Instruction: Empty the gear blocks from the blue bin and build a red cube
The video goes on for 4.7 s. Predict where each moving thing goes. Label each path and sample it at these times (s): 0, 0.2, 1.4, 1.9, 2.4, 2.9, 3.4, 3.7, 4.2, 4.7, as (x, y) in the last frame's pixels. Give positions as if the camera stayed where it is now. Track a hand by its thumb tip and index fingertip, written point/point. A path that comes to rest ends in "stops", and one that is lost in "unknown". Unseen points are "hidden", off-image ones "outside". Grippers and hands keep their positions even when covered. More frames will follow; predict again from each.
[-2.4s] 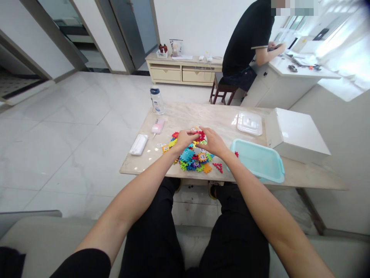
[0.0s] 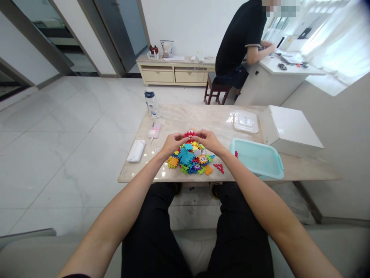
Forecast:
red square gear block: (190, 136) (186, 135) (155, 138) (164, 139) (201, 139) (216, 147) (222, 147) (223, 148) (222, 150) (223, 147)
red square gear block: hidden hidden (171, 140) (176, 131) (207, 139) (219, 147) (225, 147) (225, 148) (224, 149) (225, 146)
left hand: (191, 138)/(189, 139) (186, 136)/(183, 137) (157, 138)/(156, 140) (167, 139)/(165, 142) (204, 142)/(201, 143) (218, 150)/(213, 150) (223, 150)/(219, 151) (224, 150)/(220, 151) (223, 152)/(220, 151) (227, 148)/(220, 150)
right hand: (191, 137)/(191, 138) (192, 135)/(192, 137) (175, 139)/(173, 140) (172, 135)/(175, 128) (205, 146)/(205, 136) (218, 153)/(216, 143) (220, 155)/(221, 142) (221, 156)/(222, 143) (222, 157)/(223, 145) (222, 152)/(220, 143)

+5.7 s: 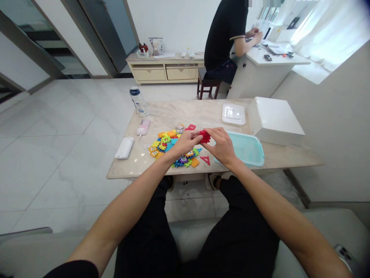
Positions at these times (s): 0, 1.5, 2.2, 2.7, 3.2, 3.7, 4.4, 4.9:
red square gear block: (204, 137) (197, 132) (144, 160) (144, 163) stops
red square gear block: (206, 137) (201, 132) (145, 160) (144, 163) stops
left hand: (208, 138)/(211, 136) (202, 135)/(201, 132) (146, 161)/(144, 160) (146, 164)/(142, 160) (150, 165)/(145, 160) (125, 181)/(129, 177) (180, 203)/(173, 188) (145, 202)/(138, 189)
right hand: (201, 142)/(200, 130) (201, 135)/(203, 134) (168, 136)/(167, 137) (175, 138)/(174, 139) (181, 140)/(180, 141) (183, 138)/(182, 139) (199, 150)/(195, 147) (201, 146)/(198, 144)

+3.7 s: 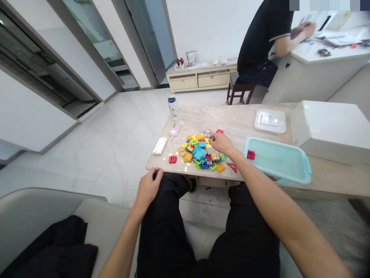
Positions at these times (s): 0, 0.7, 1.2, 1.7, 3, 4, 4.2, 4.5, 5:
red square gear block: hidden hidden hidden hidden (208, 151) (198, 140) (192, 140) (184, 137) (186, 139)
left hand: (161, 169)/(163, 167) (203, 200)/(198, 185) (174, 191)/(169, 179) (177, 157)/(180, 154) (195, 151)/(196, 148) (195, 147)/(195, 142) (190, 141)/(190, 142) (184, 136)/(184, 135) (185, 136)/(184, 137)
right hand: (211, 140)/(210, 141) (226, 153)/(223, 150) (229, 150)/(226, 148) (221, 150)/(221, 150) (208, 155)/(207, 149) (201, 139)/(201, 142) (193, 140)/(194, 144) (201, 144)/(201, 143) (200, 150)/(201, 144)

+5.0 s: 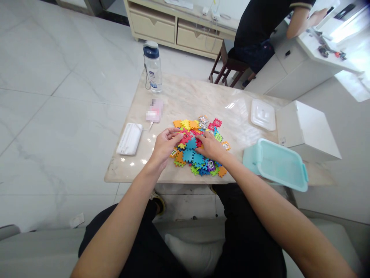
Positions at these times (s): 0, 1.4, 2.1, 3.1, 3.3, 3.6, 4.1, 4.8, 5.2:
red square gear block: (185, 137) (196, 145) (201, 146) (206, 146) (207, 143) stops
red square gear block: (197, 137) (212, 144) (211, 147) (210, 145) (211, 142) (212, 140) (209, 142) stops
left hand: (187, 135)/(179, 132) (197, 144)/(195, 141) (200, 144)/(201, 142) (211, 149)/(207, 141) (210, 146)/(203, 136) (210, 143)/(206, 138) (209, 146)/(205, 138) (207, 144)/(208, 141) (209, 146)/(209, 140)
right hand: (196, 148)/(196, 139) (216, 144)/(214, 143) (215, 143)/(213, 141) (205, 145)/(205, 141) (207, 142)/(208, 145) (209, 138)/(210, 141) (207, 146)/(206, 133) (206, 152)/(203, 134) (207, 151)/(202, 133)

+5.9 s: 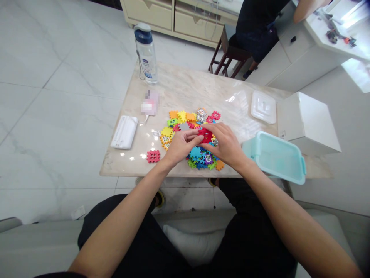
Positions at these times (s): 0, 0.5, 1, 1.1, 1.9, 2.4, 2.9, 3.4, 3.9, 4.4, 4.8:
red square gear block: (204, 136) (202, 135) (201, 135) (201, 135) (200, 136) (200, 136) (199, 136) (199, 134) (197, 135) (175, 140) (150, 160)
red square gear block: (206, 136) (204, 135) (203, 135) (203, 135) (202, 136) (202, 136) (200, 136) (200, 134) (198, 135) (175, 140) (151, 160)
left hand: (207, 137)/(206, 132) (205, 135)/(205, 130) (205, 136)/(207, 131) (206, 137)/(207, 131) (205, 136)/(205, 131) (205, 138)/(206, 132) (201, 134)/(200, 130) (200, 134)/(198, 130) (198, 134)/(198, 130) (131, 96)/(145, 99) (108, 100)/(126, 98)
right hand: (201, 143)/(198, 125) (201, 142)/(197, 125) (200, 144)/(196, 126) (200, 144)/(196, 126) (200, 143)/(195, 128) (200, 143)/(195, 129) (199, 145)/(195, 126) (201, 141)/(200, 128) (201, 140)/(199, 128) (181, 147)/(179, 135) (161, 164)/(157, 156)

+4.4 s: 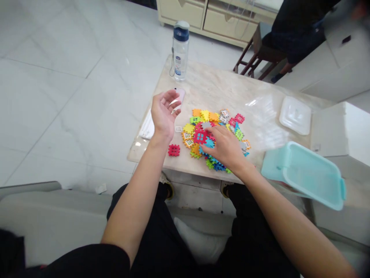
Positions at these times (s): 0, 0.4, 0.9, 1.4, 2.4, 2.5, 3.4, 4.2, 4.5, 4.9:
red square gear block: (201, 136) (172, 151) (172, 150) (172, 150) (171, 151) (171, 151) (175, 147) stops
red square gear block: (201, 136) (173, 151) (172, 150) (172, 150) (171, 151) (171, 151) (175, 147) stops
red square gear block: hidden hidden hidden hidden hidden hidden (213, 134) (219, 132) (215, 134) (185, 125)
left hand: (168, 88)/(178, 93) (147, 91)/(160, 90) (150, 96)/(160, 94) (149, 98)/(156, 96) (152, 100)/(155, 93) (152, 100)/(155, 93) (187, 111)/(187, 112) (213, 126)/(212, 128) (219, 128)/(217, 139) (193, 122)/(186, 123)
right hand: (202, 144)/(202, 132) (180, 158)/(178, 150) (180, 156)/(179, 149) (179, 156)/(178, 149) (172, 157)/(171, 151) (173, 157)/(171, 150) (212, 137)/(212, 134) (228, 137)/(222, 135) (223, 144)/(216, 139) (220, 129)/(216, 128)

